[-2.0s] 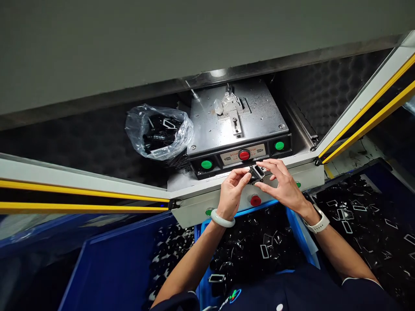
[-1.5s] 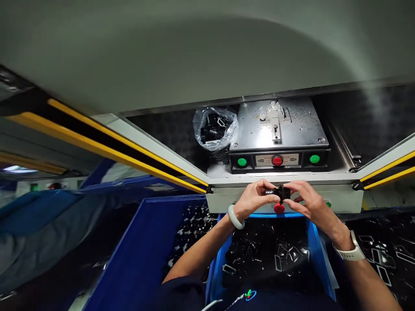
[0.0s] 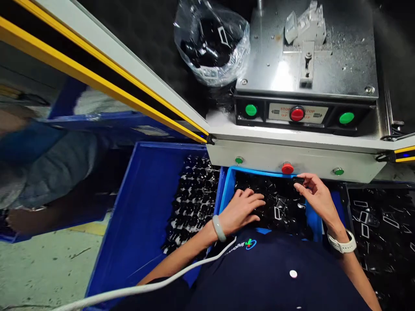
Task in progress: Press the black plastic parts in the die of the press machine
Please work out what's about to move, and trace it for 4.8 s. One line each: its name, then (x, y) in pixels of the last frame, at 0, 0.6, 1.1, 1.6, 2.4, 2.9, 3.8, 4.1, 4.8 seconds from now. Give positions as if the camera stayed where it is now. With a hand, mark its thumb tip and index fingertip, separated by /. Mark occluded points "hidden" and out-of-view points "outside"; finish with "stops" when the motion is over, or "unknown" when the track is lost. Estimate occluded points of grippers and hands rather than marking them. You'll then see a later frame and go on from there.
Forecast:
small black plastic insert: (298, 181) (298, 180) (298, 178) (287, 176) hidden hidden hidden hidden hidden
black plastic part with silver frame: hidden (264, 186) (265, 173) (274, 175) (290, 50) (310, 14) (310, 14) hidden hidden
left hand: (259, 218)/(266, 205) (259, 186)/(263, 181) (257, 175)/(260, 167) (266, 174)/(271, 169) (295, 32)/(285, 38) (294, 27)/(288, 28) (240, 159)/(243, 149) (264, 185)/(267, 183) (269, 199)/(272, 189)
right hand: (296, 184)/(297, 177) (296, 184)/(295, 178) (302, 179)/(296, 176) (289, 178)/(290, 174) (307, 102)/(298, 103) (327, 164)/(319, 163) (343, 172)/(333, 170) (306, 186)/(299, 183) (294, 192)/(291, 187)

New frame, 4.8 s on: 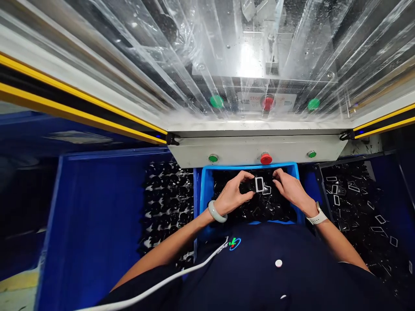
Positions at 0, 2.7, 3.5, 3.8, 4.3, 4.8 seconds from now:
black plastic part with silver frame: (255, 185) outside outside stops
left hand: (252, 192)/(253, 181) outside (213, 155)/(218, 145) (224, 172)/(228, 170) (234, 196)/(244, 188) (241, 180)/(242, 177)
right hand: (275, 180)/(272, 176) (343, 170)/(342, 151) (315, 151)/(312, 153) (313, 154)/(311, 150) (267, 189)/(264, 187) (271, 192)/(267, 187)

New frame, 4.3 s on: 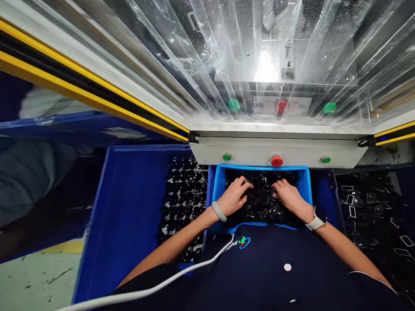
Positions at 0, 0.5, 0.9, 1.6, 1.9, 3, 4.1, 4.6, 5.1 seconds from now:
black plastic part with silver frame: hidden (252, 184) (251, 177) (260, 170) (263, 162) hidden hidden hidden hidden
black plastic part with silver frame: hidden hidden hidden hidden hidden hidden hidden (261, 185) (262, 175)
left hand: (243, 195)/(253, 189) (251, 181)/(251, 178) (249, 166)/(247, 179) (254, 154)/(253, 171) (259, 160)/(261, 164) unknown
right hand: (276, 193)/(272, 190) (280, 196)/(275, 191) (278, 192)/(274, 189) (270, 176)/(273, 175) (267, 171)/(269, 173) (354, 168)/(359, 146) (296, 175)/(293, 173) (278, 186)/(276, 185) (286, 179)/(285, 179)

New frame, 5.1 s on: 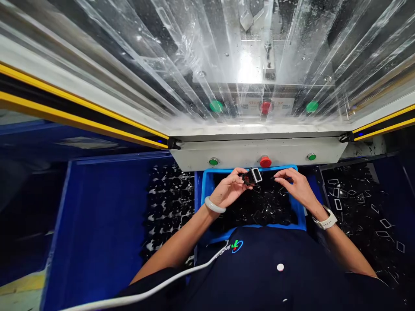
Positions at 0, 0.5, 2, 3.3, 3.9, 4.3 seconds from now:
left hand: (245, 182)/(245, 173) (256, 173)/(258, 171) unknown
right hand: (277, 178)/(275, 178) (269, 173)/(267, 174) (342, 167)/(345, 141) (268, 186)/(260, 183) (274, 185)/(271, 182) (275, 177)/(275, 176)

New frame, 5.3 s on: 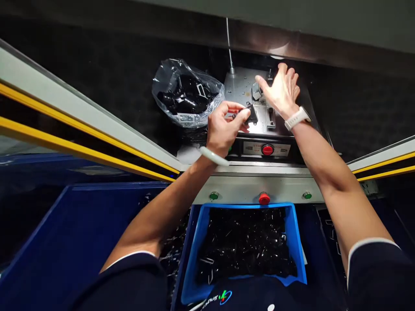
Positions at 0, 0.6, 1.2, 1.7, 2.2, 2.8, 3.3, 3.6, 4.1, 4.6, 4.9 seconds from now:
black plastic part with silver frame: (250, 115) hidden hidden hidden hidden hidden (267, 88) (267, 88) (282, 100) hidden hidden
black plastic part with silver frame: hidden hidden hidden hidden (258, 234) (260, 217) (263, 211) (255, 165) (253, 87) (268, 87) (268, 87)
right hand: (262, 67)/(278, 72) (328, 215)/(325, 200) (309, 195)/(308, 193) (282, 222)/(279, 219) (279, 230)/(273, 226) (284, 213)/(284, 209) (268, 216)/(270, 216) (279, 136)/(276, 130) (271, 108)/(279, 97) (316, 205)/(312, 195) (310, 196)/(307, 194)

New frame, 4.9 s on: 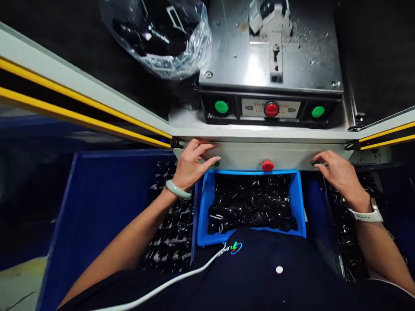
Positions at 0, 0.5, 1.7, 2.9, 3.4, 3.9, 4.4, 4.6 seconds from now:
black plastic part with silver frame: (271, 7) (271, 7) (271, 7) (271, 7) outside hidden hidden hidden
black plastic part with silver frame: hidden hidden (245, 200) (249, 161) (246, 23) outside hidden hidden
left hand: (220, 156)/(219, 150) (219, 165)/(220, 156) (247, 204)/(238, 193) (252, 157)/(251, 158) (241, 15)/(237, 21) (258, 32)/(253, 15) (215, 162)/(217, 151) (214, 159)/(215, 149)
right hand: (317, 165)/(313, 162) (311, 165)/(308, 163) (257, 191)/(258, 188) (276, 138)/(273, 140) outside (334, 184)/(332, 166) (316, 163)/(315, 161) (317, 161)/(315, 160)

